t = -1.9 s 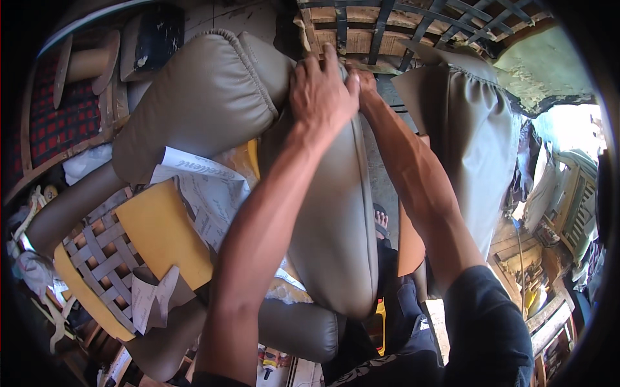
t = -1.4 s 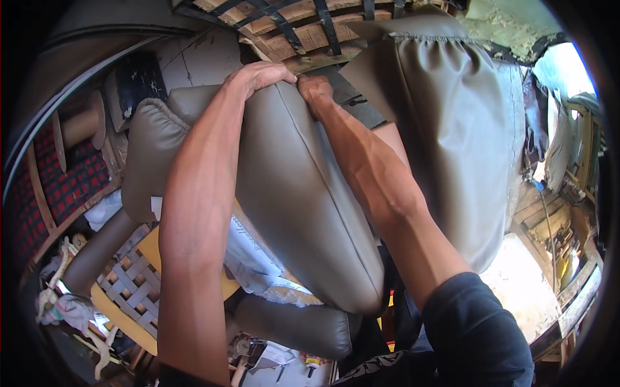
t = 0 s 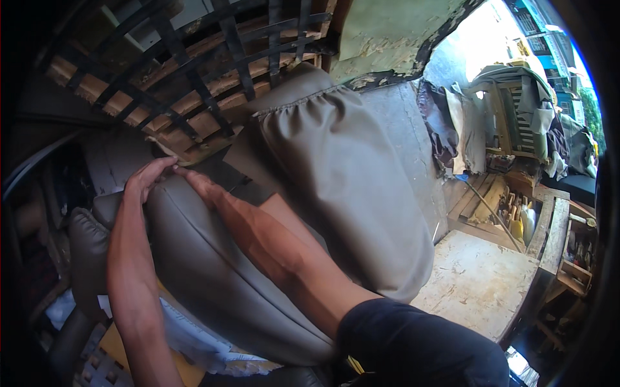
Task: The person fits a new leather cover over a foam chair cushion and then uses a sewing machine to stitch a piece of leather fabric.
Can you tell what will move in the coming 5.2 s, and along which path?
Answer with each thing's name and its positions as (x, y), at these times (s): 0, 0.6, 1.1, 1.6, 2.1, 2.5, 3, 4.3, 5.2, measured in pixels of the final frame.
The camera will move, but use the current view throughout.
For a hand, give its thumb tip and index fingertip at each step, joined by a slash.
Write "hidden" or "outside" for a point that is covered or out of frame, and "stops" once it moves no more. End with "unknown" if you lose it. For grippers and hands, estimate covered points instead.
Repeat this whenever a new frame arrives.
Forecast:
grey-brown leather cushion cover: (232, 276) (237, 289) (228, 274) (237, 275) (241, 278) (251, 280) (255, 284) (255, 294) (247, 292)
left hand: (175, 157)/(176, 167) (194, 209)/(170, 182) (279, 320)/(258, 305) (268, 332)/(243, 324) (283, 338)/(260, 331) (279, 349)/(259, 340) (285, 352)/(268, 339) (312, 366)/(306, 363) (317, 342)/(302, 339)
right hand: (173, 173)/(172, 185) (186, 159)/(193, 160) (273, 265)/(276, 258) (282, 257)/(290, 259) (300, 279)/(303, 265) (341, 301)/(328, 306) (349, 303)/(336, 296) (322, 329)/(323, 308) (319, 330)/(313, 309)

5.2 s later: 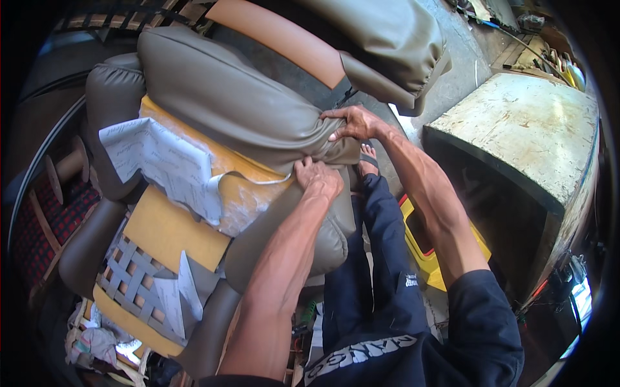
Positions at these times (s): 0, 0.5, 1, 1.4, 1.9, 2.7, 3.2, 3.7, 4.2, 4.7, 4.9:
grey-brown leather cushion cover: (237, 102) (245, 102) (257, 109) (247, 114) (252, 113) (247, 112) (246, 101) (237, 98) stops
left hand: (338, 171)/(323, 173) (331, 173)/(308, 176) (276, 170)/(258, 174) (294, 180)/(280, 192) (291, 177)/(277, 183) (294, 157)/(289, 170) (295, 142)/(286, 159) (313, 164)/(285, 159) (289, 169)/(279, 165) stops
right hand: (333, 147)/(324, 123) (333, 149)/(327, 117) (342, 183)/(336, 134) (342, 179)/(331, 140) (346, 171)/(324, 148) (343, 156)/(314, 126) (338, 138)/(306, 109) (339, 140)/(304, 114) (331, 148)/(301, 127) (340, 138)/(310, 128) (338, 159)/(313, 142)

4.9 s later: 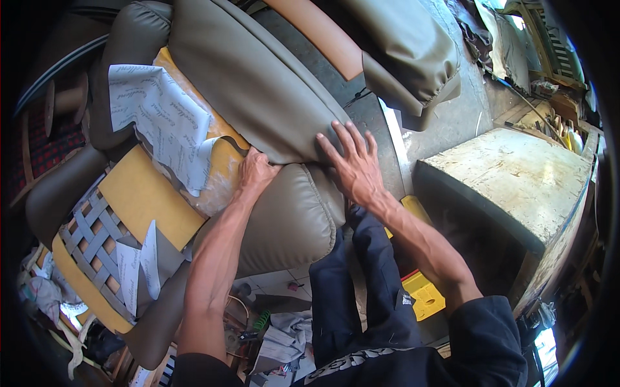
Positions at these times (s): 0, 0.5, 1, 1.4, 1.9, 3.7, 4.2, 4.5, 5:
grey-brown leather cushion cover: (257, 82) (266, 84) (265, 74) (246, 85) (245, 68) (240, 102) (245, 106) (232, 107) (266, 71)
left hand: (284, 162)/(275, 156) (279, 153)/(275, 155) (293, 159)/(286, 148) (286, 164)/(276, 157) (263, 134)/(255, 118) (269, 64)/(269, 66) (270, 68)/(270, 68) (262, 67)/(260, 65) (253, 59)/(246, 38)
right hand: (338, 163)/(319, 139) (326, 168)/(309, 154) (326, 173)/(323, 171) (288, 153)/(289, 125) (318, 143)/(332, 109) (299, 103)/(299, 106) (333, 135)/(328, 154) (322, 134)/(319, 153) (323, 124)/(331, 108)

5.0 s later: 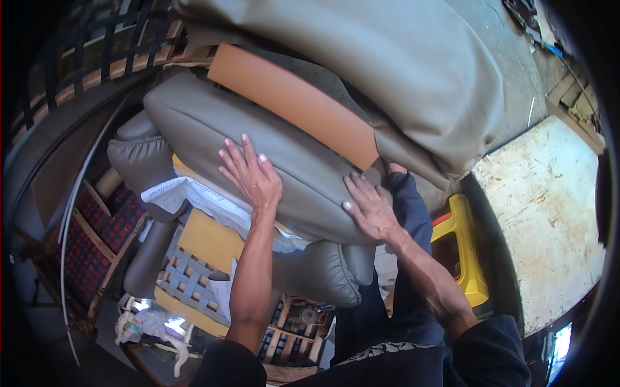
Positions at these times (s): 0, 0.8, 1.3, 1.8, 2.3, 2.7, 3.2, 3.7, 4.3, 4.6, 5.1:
grey-brown leather cushion cover: (281, 164) (265, 151) (285, 137) (281, 149) (277, 153) (268, 168) (137, 364) (130, 313) (55, 302) hidden hidden
left hand: (264, 155)/(245, 133) (267, 189)/(249, 183) (330, 220)/(315, 218) (332, 237)/(326, 231) (335, 241)/(323, 230) (322, 267)/(325, 258) (140, 337)/(136, 321) (204, 344)/(204, 341) (287, 341)/(282, 333) (285, 352)/(278, 344) (264, 386)/(243, 372)
right hand: (348, 202)/(355, 173) (338, 156)/(351, 146) (393, 179)/(399, 178) (398, 199)/(399, 198) (386, 249)/(396, 219) (384, 243)/(390, 228) unknown

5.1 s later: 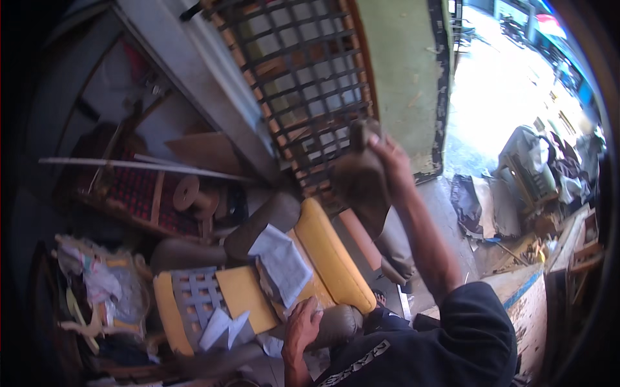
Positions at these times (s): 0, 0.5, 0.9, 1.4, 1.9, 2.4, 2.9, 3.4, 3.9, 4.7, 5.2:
grey-brown leather cushion cover: (361, 179) (375, 385) outside outside (471, 380) outside (542, 324) (511, 330) (506, 327) (504, 335) (510, 353)
left hand: (320, 313)/(313, 299) (381, 375)/(401, 353) outside/(358, 383) (382, 365)/(381, 357) (455, 371)/(471, 358) (427, 361)/(430, 352) (525, 331)/(538, 331) (484, 358)/(490, 351) (484, 357)/(491, 354) (479, 366)/(491, 359) outside/(507, 374)
right hand: (369, 139)/(361, 133) (374, 378)/(380, 368) outside outside outside/(483, 384) outside (530, 357)/(536, 351) (501, 359)/(509, 353) outside unknown

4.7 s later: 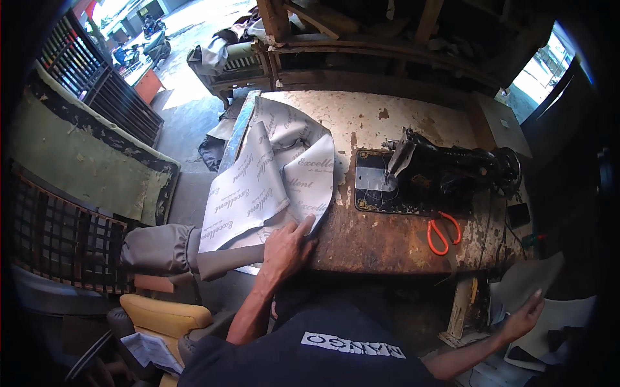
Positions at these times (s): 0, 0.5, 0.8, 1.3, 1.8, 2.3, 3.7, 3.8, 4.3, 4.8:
grey-brown leather cushion cover: (271, 189) (253, 198) (253, 198) (256, 189) (243, 206) (252, 220) (288, 228) (293, 222) (305, 226) (290, 214)
brown leather piece with white printed backing: (531, 281) (417, 194) (431, 184) (439, 252) (372, 257) (372, 257) (357, 275) (352, 282) (371, 275) (385, 230)
left hand: (311, 242)/(311, 218) (324, 253)/(312, 209) (356, 274)/(340, 215) (308, 257)/(296, 227) (262, 266)/(262, 258) (157, 288)/(156, 281) (260, 184)/(256, 184) (261, 171)/(249, 173) (284, 174)/(263, 163) (329, 205)/(326, 181)
right hand: (531, 294)/(533, 291) (494, 193)/(461, 169) (521, 175)/(485, 147) (513, 301)/(496, 245) (316, 228)/(293, 209) (349, 231)/(350, 217) (391, 279)/(375, 249) (389, 296)/(378, 255) (369, 222)/(369, 219) (421, 156)/(414, 157)

